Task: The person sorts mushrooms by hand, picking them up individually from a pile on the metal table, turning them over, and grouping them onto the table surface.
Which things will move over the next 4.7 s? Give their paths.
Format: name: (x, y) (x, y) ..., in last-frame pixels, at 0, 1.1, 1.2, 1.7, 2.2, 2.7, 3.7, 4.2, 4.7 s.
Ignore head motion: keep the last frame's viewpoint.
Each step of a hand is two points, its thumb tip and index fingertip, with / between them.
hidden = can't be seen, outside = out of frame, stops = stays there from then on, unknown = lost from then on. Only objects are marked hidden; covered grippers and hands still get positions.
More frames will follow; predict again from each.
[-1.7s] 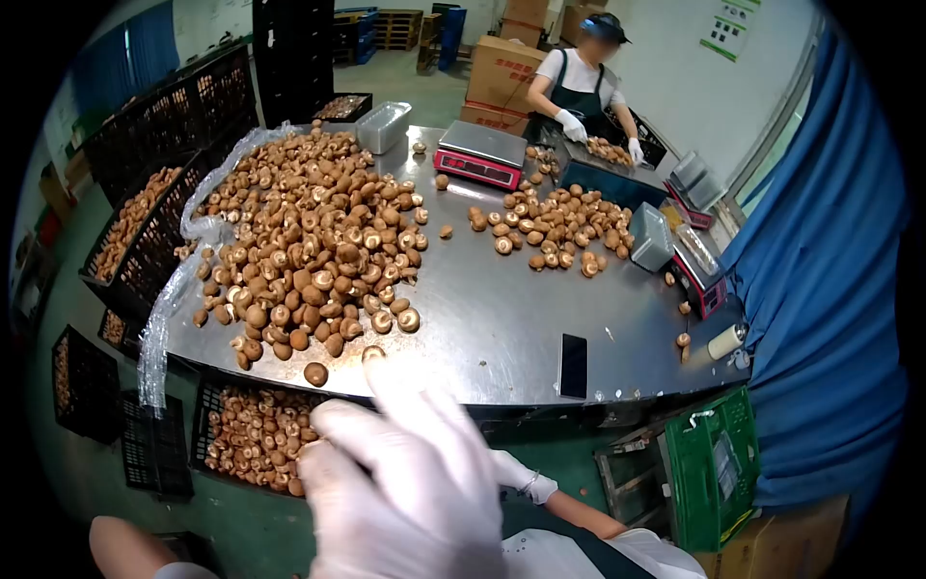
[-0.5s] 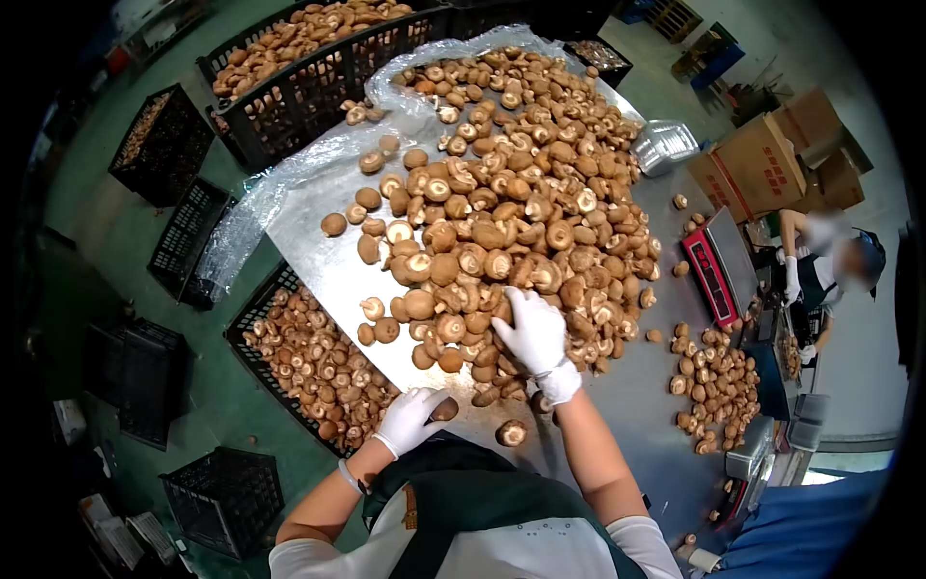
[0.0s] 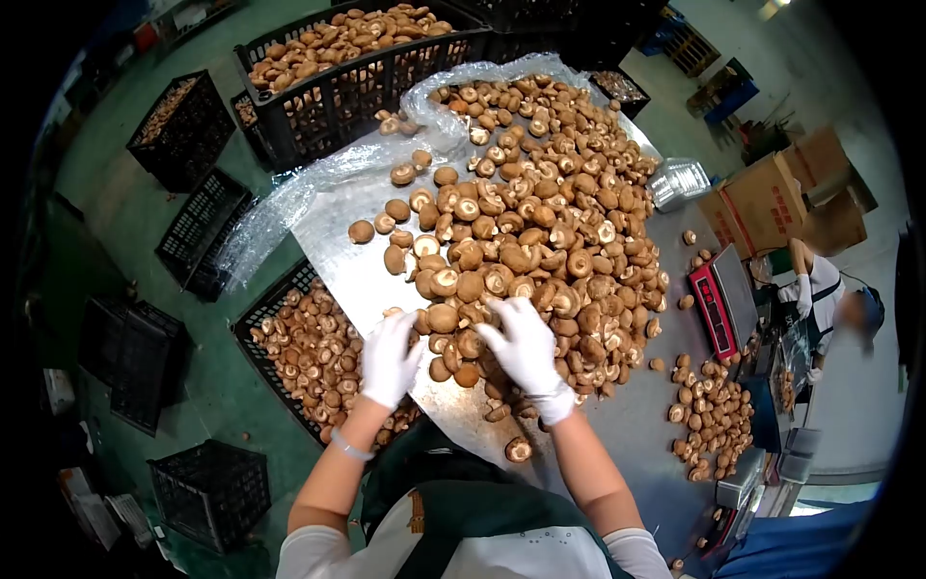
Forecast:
handful of brown mushrooms: hidden (508, 331) (507, 337) (515, 352) (495, 375) (533, 378) hidden hidden hidden
brown mushroom: hidden (422, 309) (422, 309) (446, 297) (444, 340) (441, 389) hidden hidden hidden
handful of brown mushrooms: hidden hidden hidden hidden hidden hidden (429, 292) (498, 368) (475, 389)
brown mushroom: hidden hidden hidden hidden hidden hidden (401, 259) (396, 257) (418, 303)
left hand: (423, 346)/(410, 317) (314, 325)/(301, 309) (357, 315)/(349, 298) (440, 298)/(442, 287) (486, 403)/(482, 360) (442, 398)/(437, 371) (425, 299)/(428, 282) (395, 261)/(381, 238) (409, 312)/(420, 282)
right hand: (483, 326)/(495, 308) (518, 319)/(502, 298) (524, 321)/(504, 300) (557, 328)/(513, 311) (518, 350)/(493, 329) (566, 372)/(531, 355) (543, 377)/(522, 363) (513, 343)/(490, 346) (477, 362)/(461, 337)

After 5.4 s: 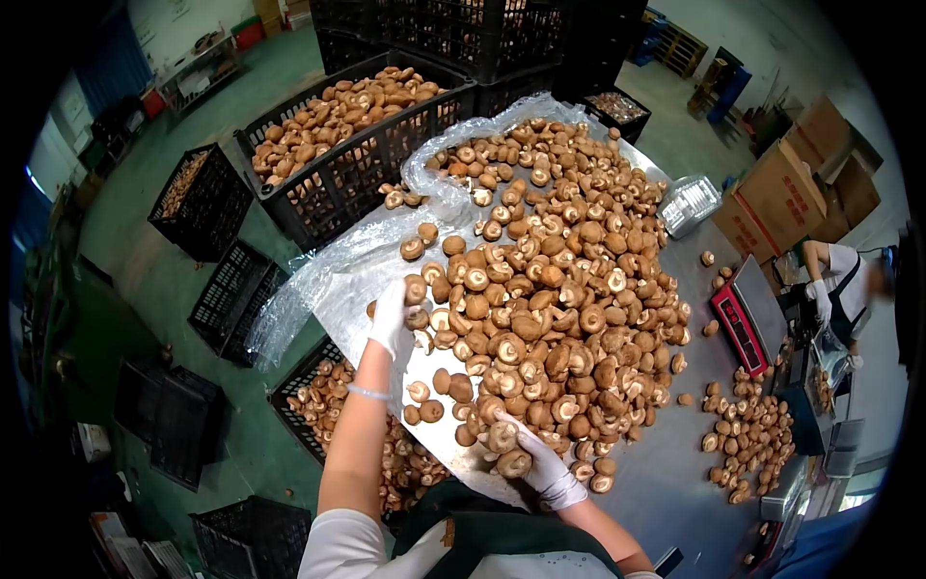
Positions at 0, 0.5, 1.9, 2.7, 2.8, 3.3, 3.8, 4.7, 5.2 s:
handful of brown mushrooms: (506, 449) (498, 467) (497, 495) hidden hidden hidden hidden hidden hidden
brown mushroom: hidden hidden hidden hidden hidden hidden hidden (468, 391) (453, 419)
left hand: (403, 281)/(412, 278) (476, 458)/(477, 436) (475, 489)/(477, 447) (471, 438)/(470, 416) (485, 428)/(479, 400) (500, 473)/(504, 450) (506, 482)/(509, 454) (470, 405)/(462, 374) (438, 425)/(450, 403)
right hand: (518, 430)/(496, 414) (517, 445)/(487, 438) (511, 486)/(486, 461) (715, 403)/(709, 388) (631, 396)/(643, 369) (540, 443)/(540, 422) (521, 434)/(534, 405) (509, 453)/(515, 441) (513, 445)/(496, 426)

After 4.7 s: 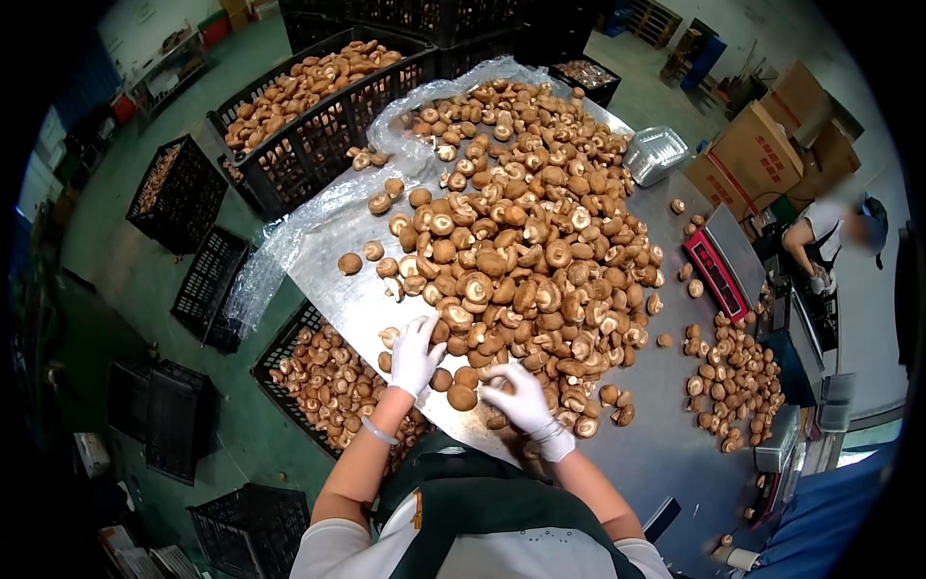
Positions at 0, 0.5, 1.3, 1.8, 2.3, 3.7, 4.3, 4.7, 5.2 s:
handful of brown mushrooms: (495, 385) (479, 389) (428, 432) (485, 405) (500, 393) hidden hidden hidden hidden
brown mushroom: (438, 331) (424, 357) hidden hidden hidden hidden hidden hidden hidden
brown mushroom: hidden (429, 329) (429, 329) (451, 329) hidden hidden hidden hidden hidden
left hand: (442, 346)/(432, 314) (408, 362)/(420, 342) (378, 360)/(372, 341) (434, 323)/(441, 321) (423, 377)/(421, 385) (355, 376)/(340, 363) (401, 387)/(390, 371) (456, 377)/(445, 343) (432, 387)/(407, 351)
right hand: (483, 391)/(489, 379) (486, 379)/(468, 363) (435, 424)/(413, 404) (495, 394)/(473, 378) (516, 376)/(498, 360) (460, 400)/(460, 372) (466, 395)/(461, 354) (461, 338)/(459, 285) (438, 405)/(432, 369)

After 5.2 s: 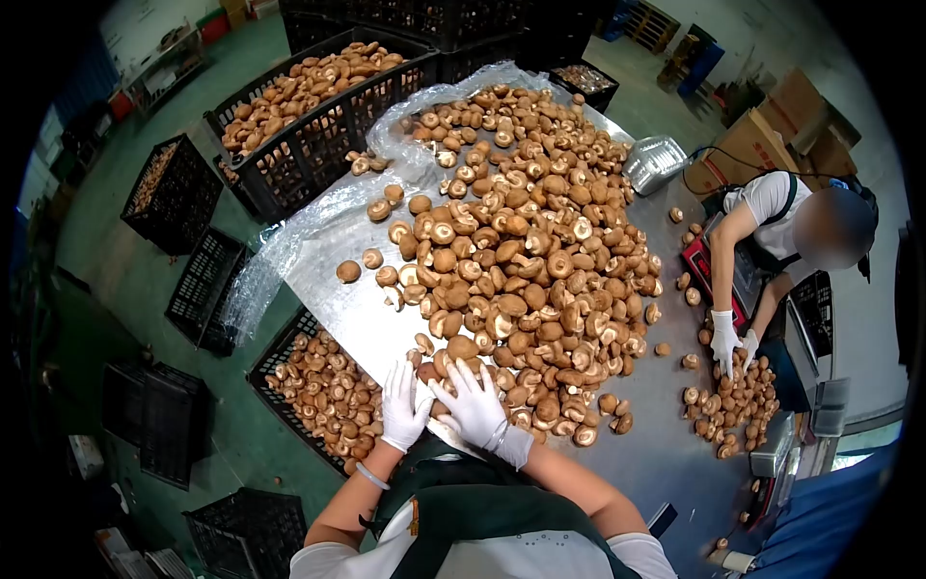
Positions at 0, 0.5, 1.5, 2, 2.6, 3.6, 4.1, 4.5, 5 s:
handful of brown mushrooms: hidden hidden (485, 409) (504, 416) (502, 417) (492, 442) (491, 451) (549, 436) hidden
left hand: (432, 398)/(408, 362) (449, 400)/(431, 367) (364, 396)/(351, 371) (463, 353)/(472, 334) (483, 365)/(471, 340) (384, 391)/(392, 373) (441, 387)/(447, 361) (346, 371)/(330, 346) (474, 410)/(472, 379)
right hand: (439, 416)/(433, 380) (502, 333)/(492, 302) (503, 402)/(480, 387) (517, 395)/(494, 396) (515, 392)/(488, 394) (493, 419)/(469, 424) (483, 431)/(463, 430) (576, 401)/(533, 410) (690, 386)/(670, 368)

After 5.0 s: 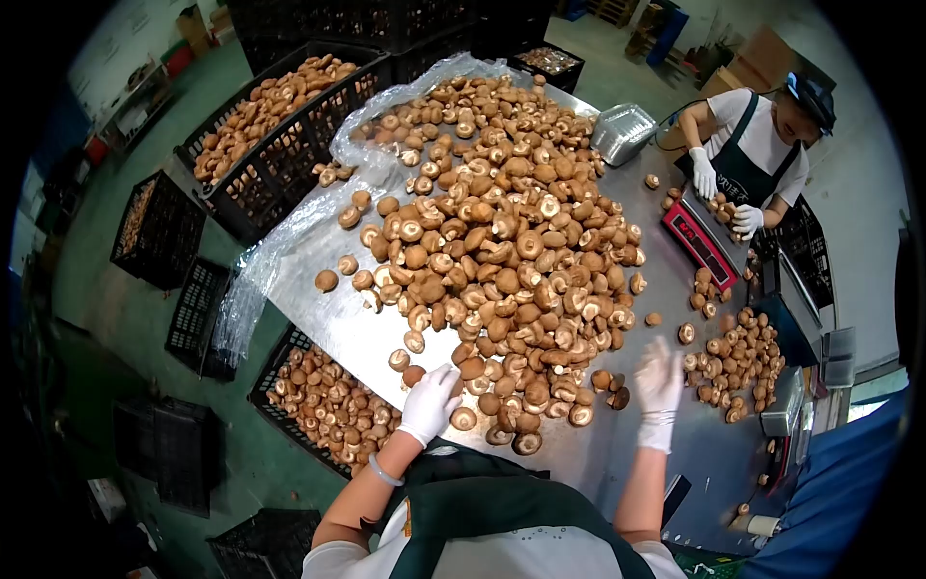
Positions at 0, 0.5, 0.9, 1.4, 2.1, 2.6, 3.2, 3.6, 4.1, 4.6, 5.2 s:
brown mushroom: (453, 385) (438, 385) (424, 394) (452, 423) (414, 431) (373, 424) hidden hidden hidden hidden hidden
handful of brown mushrooms: hidden (468, 396) (499, 449) (548, 433) (516, 423) (466, 413) (483, 440) (681, 357) hidden hidden hidden
left hand: (461, 401)/(455, 371) (414, 376)/(452, 376) (397, 388)/(433, 390) (446, 433)/(449, 404) (407, 437)/(411, 414) (348, 420)/(380, 418) (483, 452)/(480, 408) (480, 426)/(477, 390) (498, 450)/(513, 406) (479, 392)/(467, 353) (474, 328)/(452, 282)
right hand: (682, 352)/(659, 336) (461, 415)/(466, 375) (494, 431)/(478, 436) (540, 437)/(542, 407) (505, 428)/(525, 412) (462, 427)/(461, 405) (479, 420)/(462, 405) (704, 356)/(687, 344) (539, 429)/(562, 378) (484, 385)/(496, 341) (479, 320)/(489, 269)

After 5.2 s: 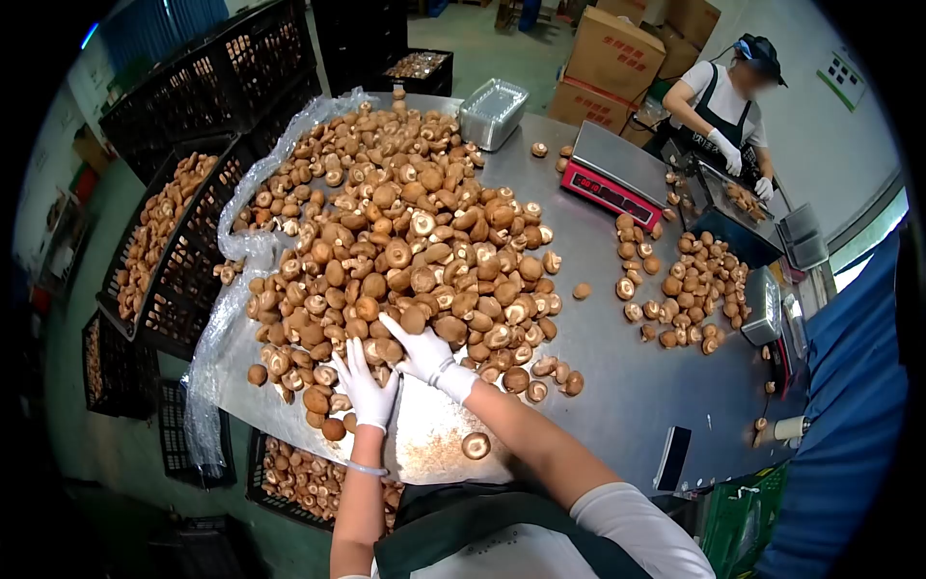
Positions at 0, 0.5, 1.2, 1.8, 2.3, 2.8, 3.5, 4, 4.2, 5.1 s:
brown mushroom with white underside: hidden hidden hidden hidden (451, 421) (430, 445) (394, 438) (392, 440) (388, 435) (384, 449)
large brown mushroom: hidden hidden hidden hidden hidden hidden (435, 337) (429, 333) (437, 354) (426, 472)
left hand: (394, 373)/(356, 340) (426, 456)/(409, 426) unknown
right hand: (395, 364)/(383, 315) (468, 418)/(463, 378) (461, 400)/(459, 355) (472, 393)/(479, 352) (447, 444)/(445, 404) (439, 454)/(440, 446) (446, 387)/(458, 368) (426, 350)/(429, 319) (445, 345)/(431, 340) (406, 441)/(380, 432)

